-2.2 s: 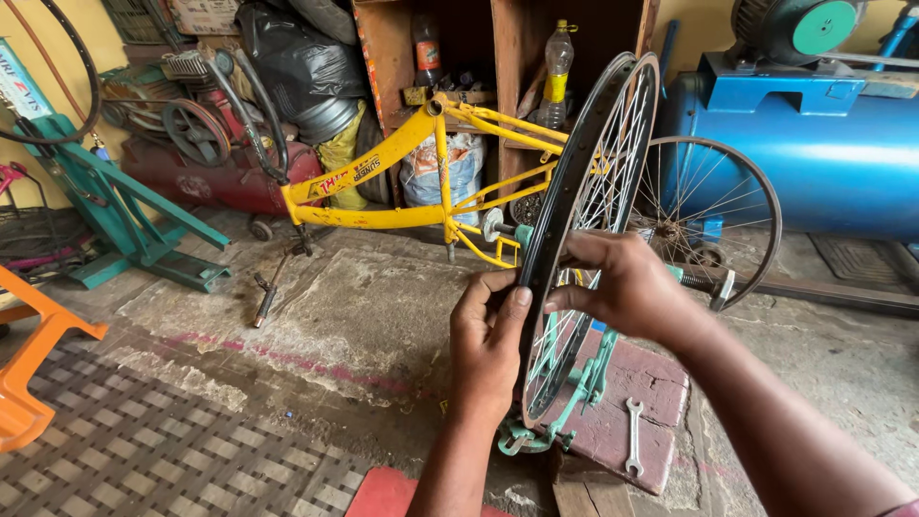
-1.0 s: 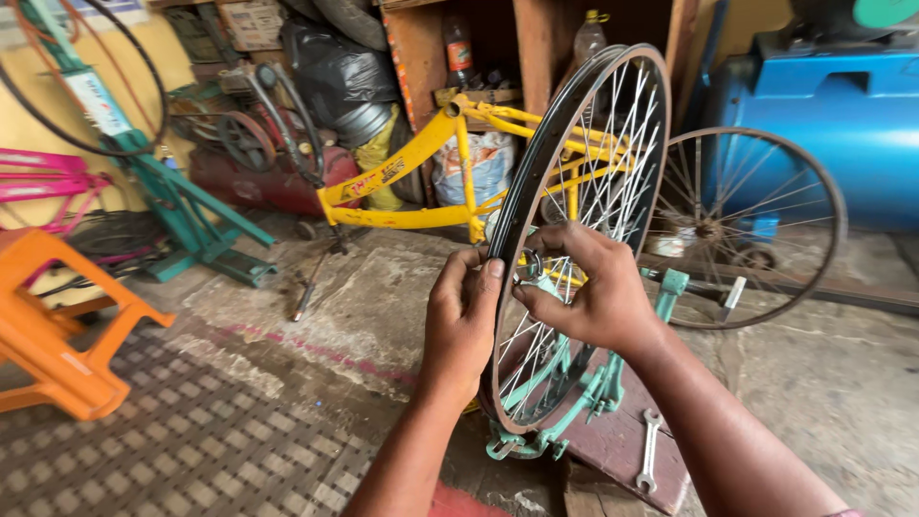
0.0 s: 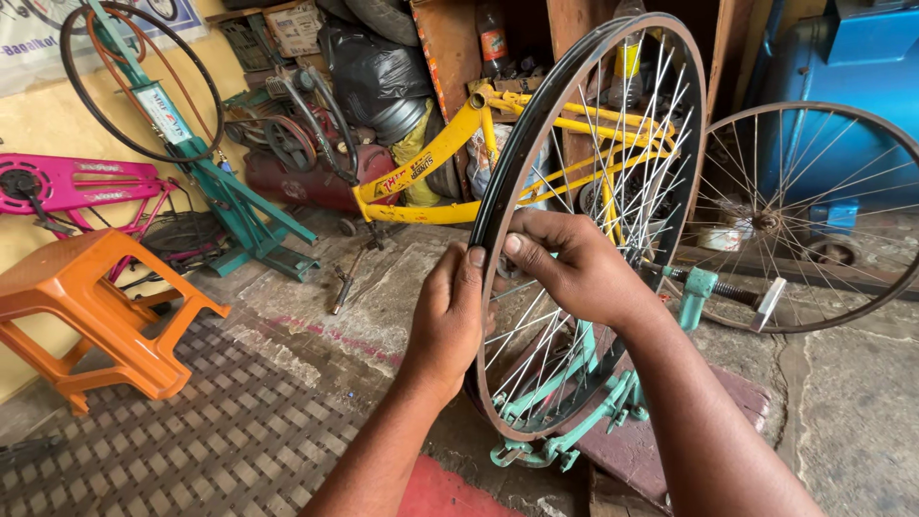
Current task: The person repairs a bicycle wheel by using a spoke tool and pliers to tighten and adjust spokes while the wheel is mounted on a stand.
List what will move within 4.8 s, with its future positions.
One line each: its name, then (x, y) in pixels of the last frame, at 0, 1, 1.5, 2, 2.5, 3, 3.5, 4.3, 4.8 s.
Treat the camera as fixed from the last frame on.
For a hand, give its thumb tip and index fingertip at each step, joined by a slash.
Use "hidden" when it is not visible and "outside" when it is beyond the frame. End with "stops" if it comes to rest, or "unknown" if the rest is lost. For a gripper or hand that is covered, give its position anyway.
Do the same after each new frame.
black-rimmed bicycle wheel: (589, 230) (577, 238) (576, 235) (577, 237) stops
small round metal spoke key: (513, 240) (509, 240) (506, 243) (509, 254) (512, 245) (514, 256) stops
right hand: (508, 246)/(493, 245) (519, 245)/(513, 232) (509, 257)/(499, 231) (511, 282)/(508, 235) (505, 262)/(516, 230) (504, 270)/(519, 226) (505, 271)/(522, 224) (531, 277)/(518, 226) (526, 281)/(515, 228)

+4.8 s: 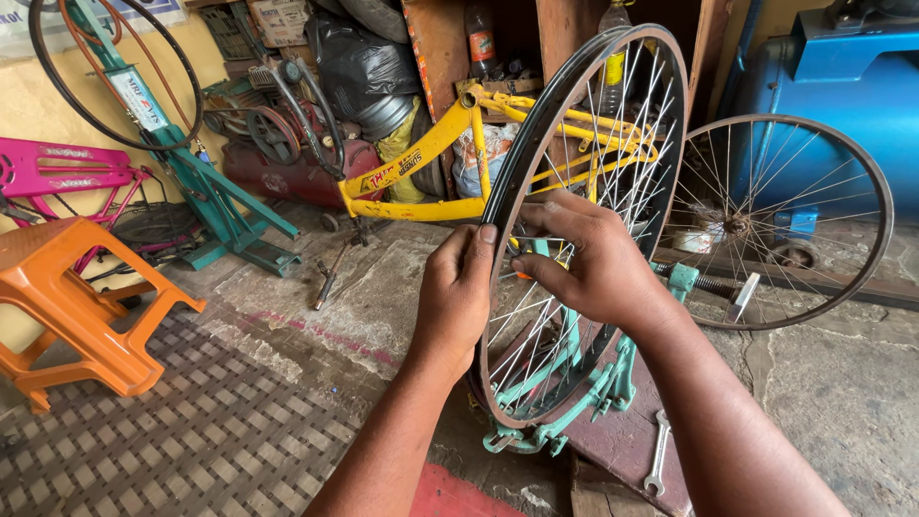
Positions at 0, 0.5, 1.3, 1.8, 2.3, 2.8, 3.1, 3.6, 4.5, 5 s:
black-rimmed bicycle wheel: (580, 231) (579, 232) (582, 230) (581, 230) (581, 231) (580, 232) (577, 249) (575, 264) (560, 265) (562, 263)
small round metal spoke key: (518, 243) (514, 248) (518, 239) (519, 242) (525, 235) (527, 228) (579, 228) (560, 407) (555, 403) (571, 405)
left hand: (488, 228)/(500, 259) (486, 229)/(505, 246) (487, 228)/(503, 243) (488, 230)/(510, 245) (496, 234)/(475, 210) (492, 238)/(497, 231) (479, 293)/(481, 288) (490, 410)/(496, 388) (499, 424)/(502, 403) (492, 428)/(503, 403)
right hand: (525, 268)/(516, 216) (518, 269)/(506, 222) (526, 259)/(513, 220) (525, 253)/(507, 218) (521, 243)/(543, 225) (549, 210)/(544, 208) (601, 220)/(591, 220) (567, 407)/(564, 393) (560, 398)/(558, 388) (571, 396)/(574, 394)

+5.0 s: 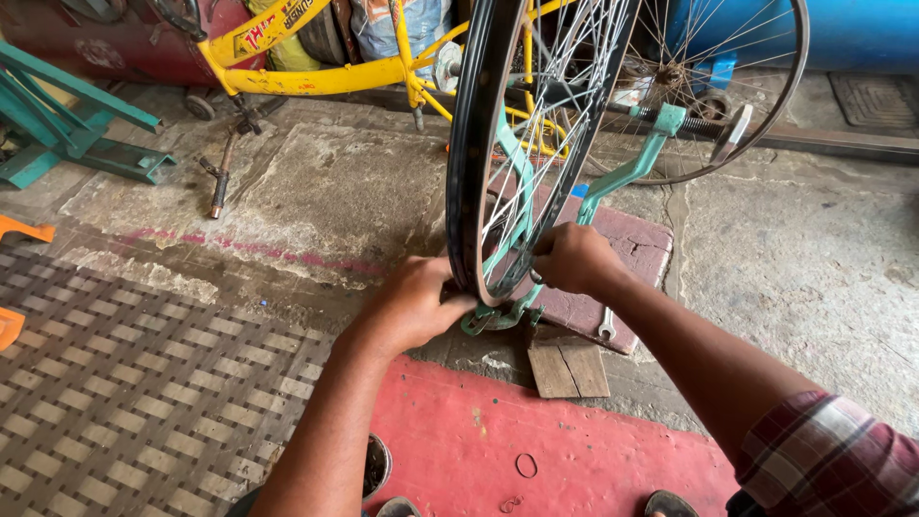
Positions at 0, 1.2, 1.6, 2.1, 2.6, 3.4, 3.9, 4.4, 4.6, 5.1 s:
black-rimmed bicycle wheel: (543, 106) (575, 100) (563, 103) (590, 103) (583, 104) (583, 108) (589, 104) (591, 108) stops
small round metal spoke key: (536, 273) hidden hidden hidden (634, 299) hidden hidden (599, 346) (623, 340) (642, 322)
left hand: (473, 304)/(479, 277) (591, 314)/(556, 307) (561, 324)/(533, 304) (595, 328)/(571, 322) (515, 304)/(520, 280) (515, 322)/(506, 304) (512, 315)/(506, 295) (511, 313)/(506, 294) (516, 313)/(511, 291) (574, 319)/(557, 307)
right hand: (536, 263)/(537, 262) (593, 317)/(603, 306) (561, 326)/(575, 315) (600, 321)/(604, 319) (627, 300)/(620, 291) (671, 92)/(679, 122) (654, 76)/(667, 80) (598, 349)/(595, 352) (618, 335)/(617, 331) (628, 320)/(632, 311)

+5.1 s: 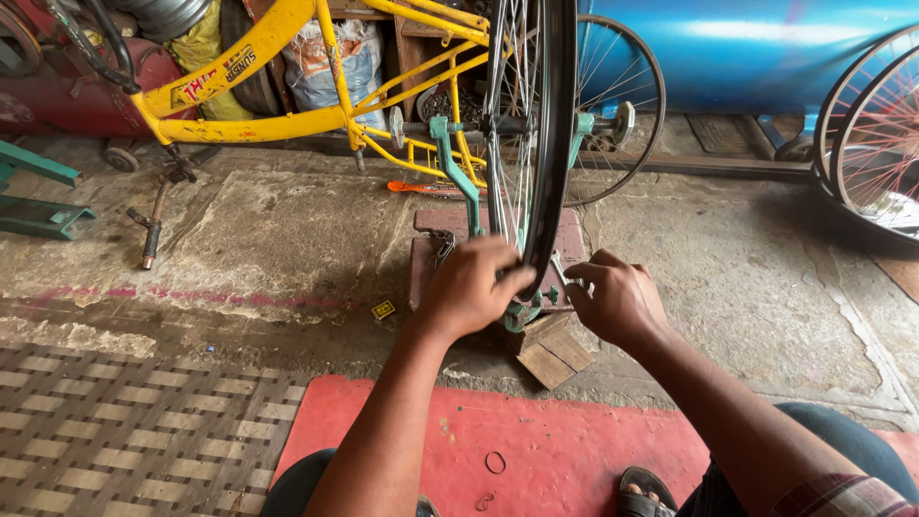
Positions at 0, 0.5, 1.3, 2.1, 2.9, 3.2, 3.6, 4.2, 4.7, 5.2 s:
black-rimmed bicycle wheel: (531, 126) (527, 124) (519, 123) (494, 126) stops
small round metal spoke key: (580, 286) (574, 280) (543, 247) (504, 276) (507, 267) (510, 274) (510, 275) hidden hidden hidden
left hand: (532, 279)/(518, 274) (525, 260)/(508, 253) (512, 304)/(498, 282) (513, 294)/(506, 296) (517, 288)/(512, 292) (514, 291)/(507, 295) stops
right hand: (570, 284)/(571, 279) (566, 280)/(566, 273) (550, 244)/(542, 237) (507, 275)/(513, 273) (510, 273)/(502, 263) (514, 272)/(503, 262) (511, 272)/(502, 267) (506, 275)/(509, 268) (505, 277)/(509, 276) (511, 270)/(505, 263)

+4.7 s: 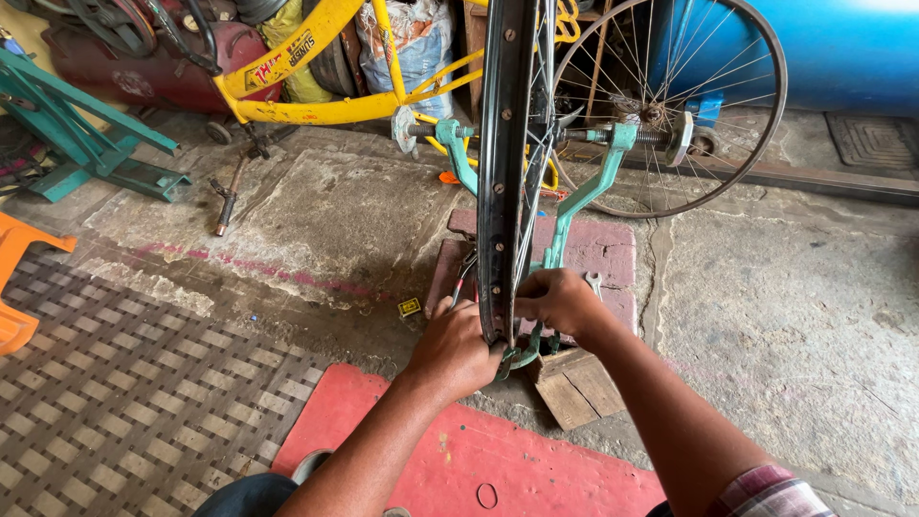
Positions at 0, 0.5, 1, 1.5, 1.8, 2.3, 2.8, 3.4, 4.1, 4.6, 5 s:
small round metal spoke key: hidden hidden hidden hidden (539, 279) (515, 318) (515, 317) (516, 315) (518, 310) (519, 308) (522, 302)
right hand: (513, 310)/(521, 308) (517, 305)/(515, 294) (516, 312)/(522, 303) (516, 311)/(511, 307) (539, 283)/(543, 271) (512, 307)/(519, 307) (510, 320)/(515, 308) (522, 301)/(514, 284) (518, 309)/(511, 307) (521, 308)/(520, 299) (519, 322)/(520, 303)

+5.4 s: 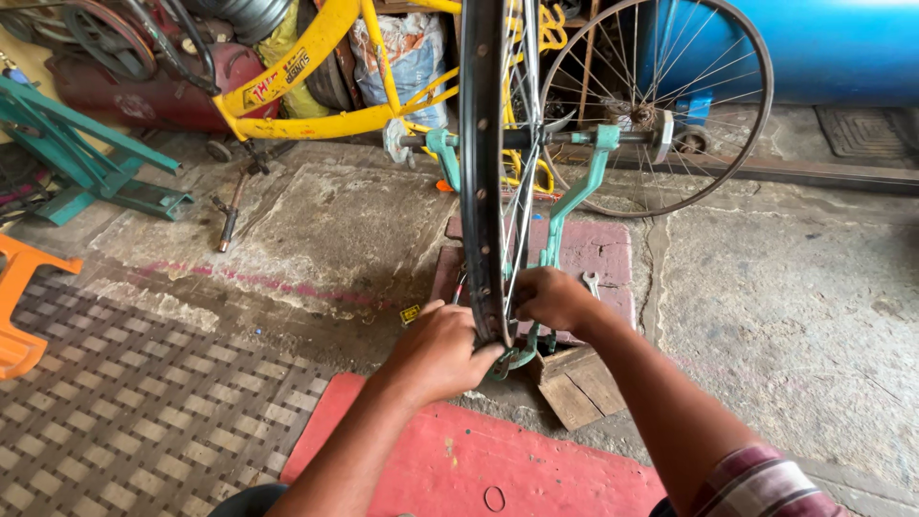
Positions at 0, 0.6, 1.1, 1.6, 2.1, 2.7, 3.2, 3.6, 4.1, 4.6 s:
small round metal spoke key: (520, 293) (525, 284) (511, 319) (510, 309) (521, 301) (526, 292) (530, 284) (519, 305) stops
left hand: (497, 349)/(494, 347) (494, 345)/(503, 337) (496, 349)/(500, 340) (505, 334)/(498, 327) (498, 339)/(497, 334) (496, 339)/(488, 340) (492, 340)/(486, 341) (497, 345)/(490, 345) (499, 346)/(484, 342) (497, 350)/(473, 344)
right hand: (518, 313)/(512, 301) (530, 281)/(524, 273) (510, 310)/(511, 300) (517, 313)/(498, 301) (527, 295)/(523, 287) (511, 313)/(517, 302) (530, 284)/(530, 274) (518, 302)/(519, 294) (519, 308)/(512, 298) (521, 304)/(518, 293)

